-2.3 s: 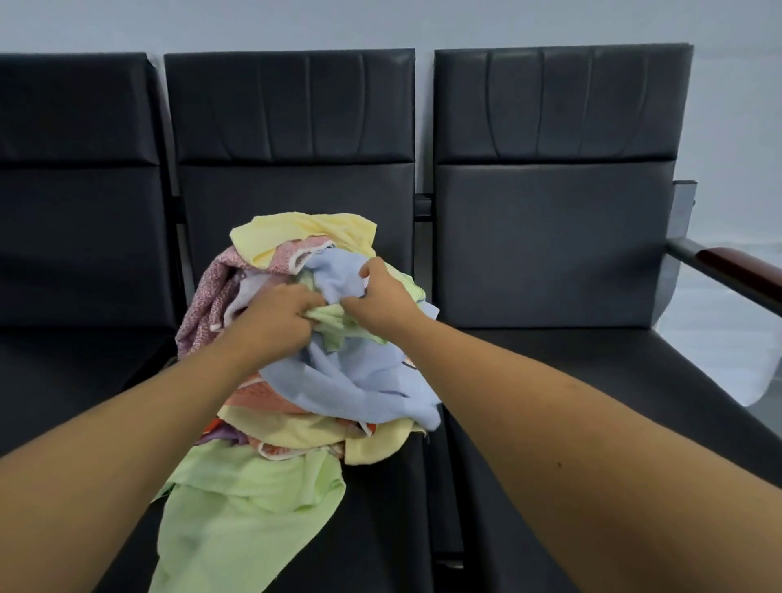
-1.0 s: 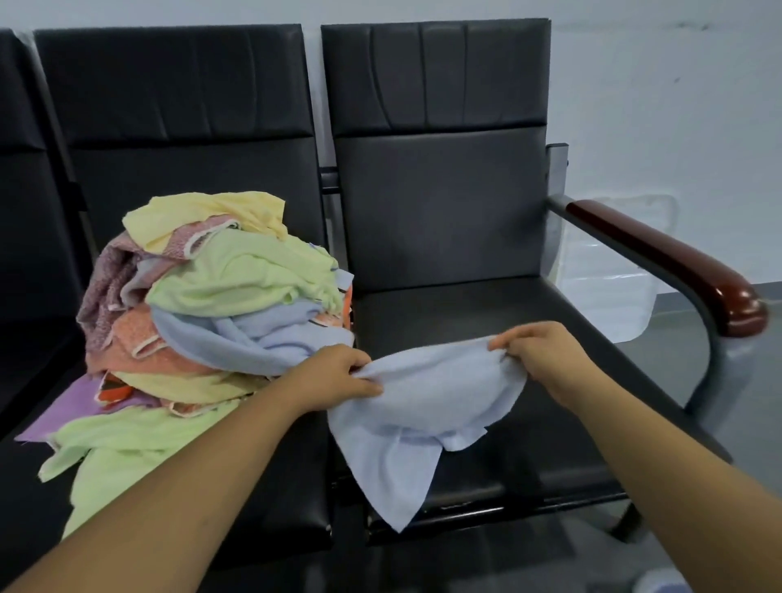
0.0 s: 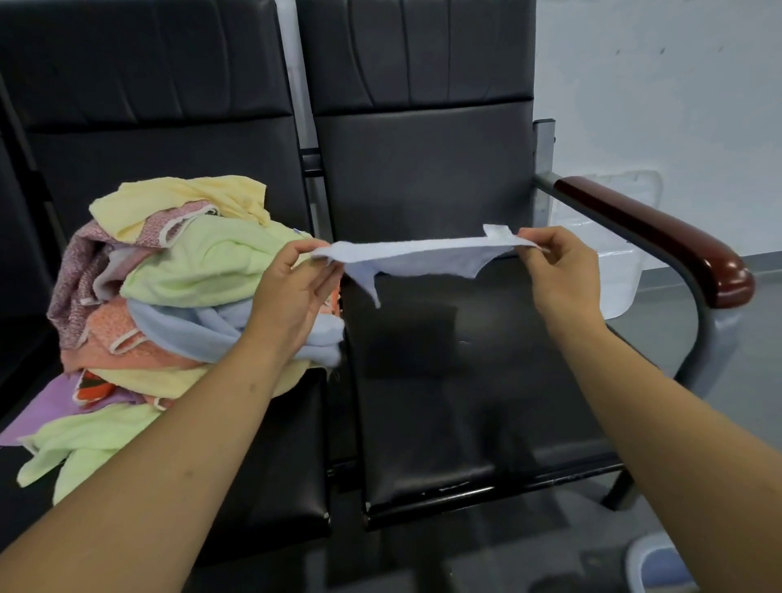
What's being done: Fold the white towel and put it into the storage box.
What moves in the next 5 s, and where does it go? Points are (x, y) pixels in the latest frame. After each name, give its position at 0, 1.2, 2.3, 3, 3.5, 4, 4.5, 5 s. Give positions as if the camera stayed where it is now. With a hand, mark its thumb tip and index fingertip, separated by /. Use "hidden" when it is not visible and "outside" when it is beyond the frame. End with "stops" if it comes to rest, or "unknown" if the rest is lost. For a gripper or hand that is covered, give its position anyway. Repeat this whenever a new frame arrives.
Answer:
small plain white towel: (415, 257) (423, 398) (428, 399) (439, 419) (440, 417) (475, 355) (761, 501) outside
left hand: (328, 257)/(329, 250) (344, 372)/(351, 368) (374, 363)/(370, 373) (445, 365)/(441, 380) (425, 388)/(401, 396) (464, 317)/(475, 320) (724, 458)/(732, 452) outside
right hand: (525, 240)/(520, 233) (498, 376)/(499, 379) (444, 403)/(446, 396) (451, 367)/(450, 390) (464, 384)/(463, 398) (495, 334)/(473, 349) outside outside

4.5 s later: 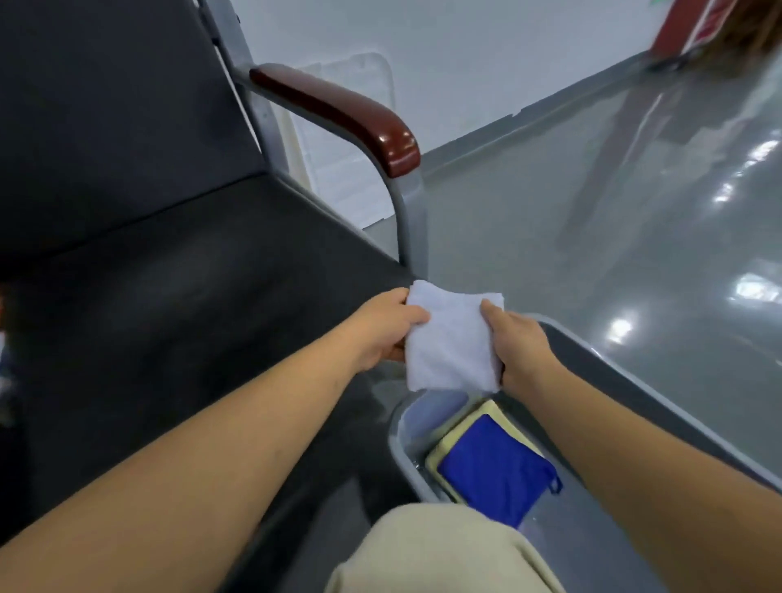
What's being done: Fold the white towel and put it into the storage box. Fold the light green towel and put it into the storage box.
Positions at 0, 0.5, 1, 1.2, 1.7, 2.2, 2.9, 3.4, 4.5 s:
small plain white towel: (453, 339) (512, 446) (497, 458) (497, 458) hidden hidden hidden hidden hidden
light green striped towel: outside outside outside outside outside outside outside outside (4, 395)
left hand: (423, 316)/(432, 307) (487, 422)/(484, 415) (479, 411)/(481, 416) (446, 348)/(453, 354) outside/(12, 301) outside outside outside (8, 359)/(64, 351)
right hand: (482, 304)/(475, 320) (540, 444)/(532, 448) (540, 425)/(547, 438) (515, 361)/(527, 374) (192, 241)/(211, 259) outside outside outside (110, 244)/(125, 262)

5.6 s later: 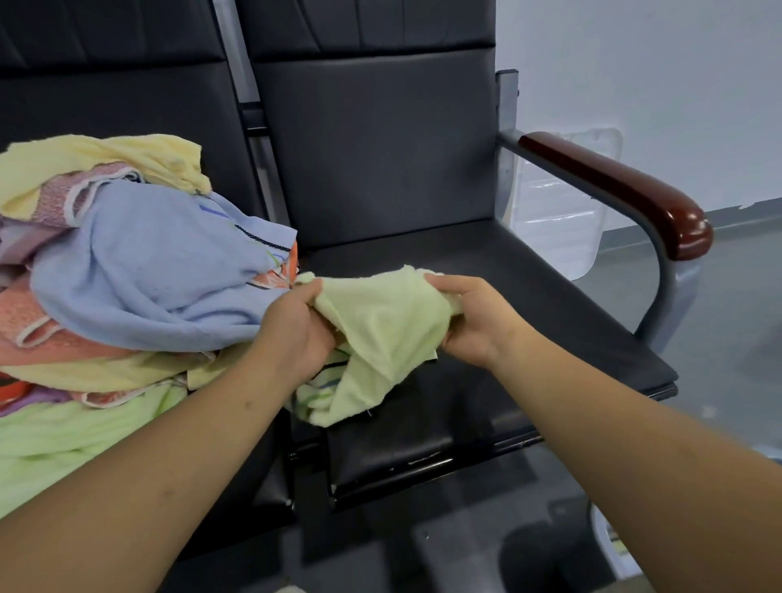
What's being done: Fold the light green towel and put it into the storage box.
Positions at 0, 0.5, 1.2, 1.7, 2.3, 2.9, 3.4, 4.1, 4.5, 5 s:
light green striped towel: (373, 336) (391, 349) (384, 337) (410, 316) (410, 311) (414, 204) (441, 204) (432, 235) (436, 143) (443, 322)
left hand: (326, 282)/(344, 280) (371, 327)/(375, 333) (356, 279)/(376, 285) (375, 241)/(396, 244) (312, 232)/(334, 237) (318, 79)/(314, 84) (310, 159)/(307, 162) (313, 129)/(314, 129) (299, 84)/(300, 83) (319, 292)/(313, 299)
right hand: (421, 281)/(405, 279) (431, 279)/(416, 282) (465, 258)/(436, 289) (451, 253)/(421, 259) (477, 265)/(460, 278) (514, 93)/(524, 84) (560, 161)/(546, 141) (548, 136)/(552, 128) (592, 91)/(590, 83) (568, 281)/(565, 280)

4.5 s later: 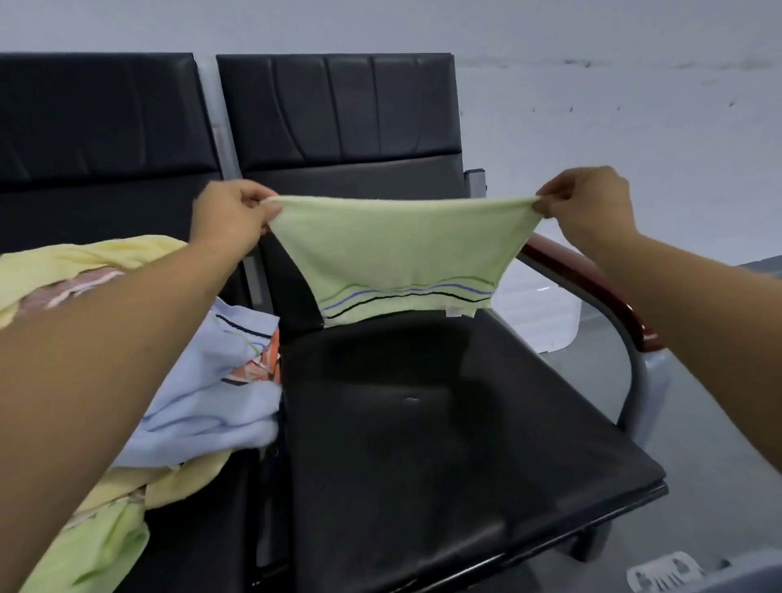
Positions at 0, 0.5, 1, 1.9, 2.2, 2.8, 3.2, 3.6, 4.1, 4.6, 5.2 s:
light green striped towel: (403, 254) (412, 454) (413, 455) (389, 446) (393, 453) (395, 494) (403, 476) (405, 485) (402, 482) (564, 450) outside
left hand: (278, 204)/(279, 202) (290, 398)/(284, 406) (301, 389)/(297, 398) (322, 411)/(299, 422) (333, 429)/(313, 424) (421, 398)/(413, 413) (368, 426)/(350, 436) (408, 526)/(400, 442) (368, 456)/(335, 446) (504, 394)/(511, 395) outside
right hand: (541, 207)/(538, 199) (539, 380)/(535, 380) (512, 383)/(511, 382) (448, 410)/(463, 390) (441, 451)/(455, 423) (437, 418)/(419, 429) (419, 419)/(412, 414) (428, 446)/(433, 447) (425, 442)/(443, 452) (532, 399)/(496, 407) outside

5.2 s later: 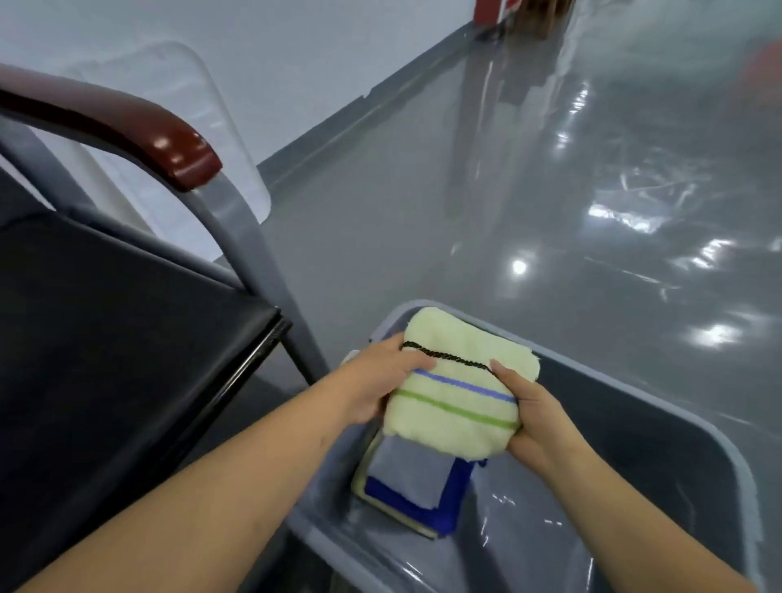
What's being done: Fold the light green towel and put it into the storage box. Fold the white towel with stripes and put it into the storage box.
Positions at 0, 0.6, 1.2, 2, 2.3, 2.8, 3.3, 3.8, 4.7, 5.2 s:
light green striped towel: (458, 385) (526, 497) (533, 546) hidden hidden hidden hidden hidden hidden hidden
left hand: (431, 364)/(437, 349) (482, 489)/(475, 476) (292, 330)/(298, 338) unknown
right hand: (486, 367)/(473, 364) (550, 516)/(562, 513) (411, 349)/(413, 365) outside unknown

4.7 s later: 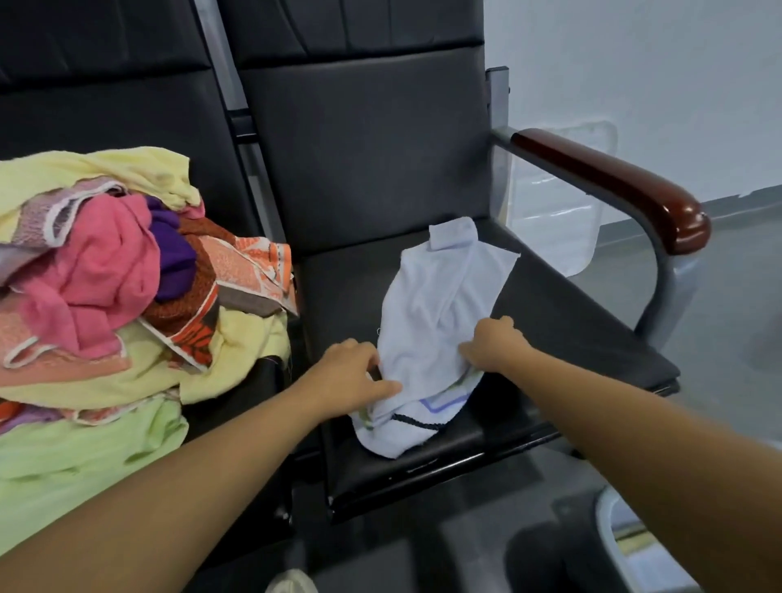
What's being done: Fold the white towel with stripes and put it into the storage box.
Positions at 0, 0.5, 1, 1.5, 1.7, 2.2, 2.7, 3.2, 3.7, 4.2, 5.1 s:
white towel with stripes: (430, 333) (438, 357) (445, 383) (442, 387) (442, 386) (431, 411) (425, 419) (438, 283) (445, 238) (429, 263) (434, 223)
left hand: (400, 386)/(379, 377) (397, 361)/(394, 381) (432, 342)/(417, 336) (435, 329)/(426, 344) (440, 358)/(427, 357) (347, 377)/(352, 358) (351, 330)/(365, 332) (288, 177)/(303, 159) (318, 91)/(330, 85) (316, 124)/(321, 117) (304, 113)/(304, 92)
right hand: (464, 341)/(481, 341) (455, 348)/(455, 350) (451, 334)/(428, 336) (445, 333)/(424, 341) (448, 339)/(430, 346) (478, 356)/(488, 366) (432, 334)/(428, 337) (571, 161)/(545, 148) (590, 104)/(564, 103) (576, 143)/(563, 117) (586, 89)/(588, 89)

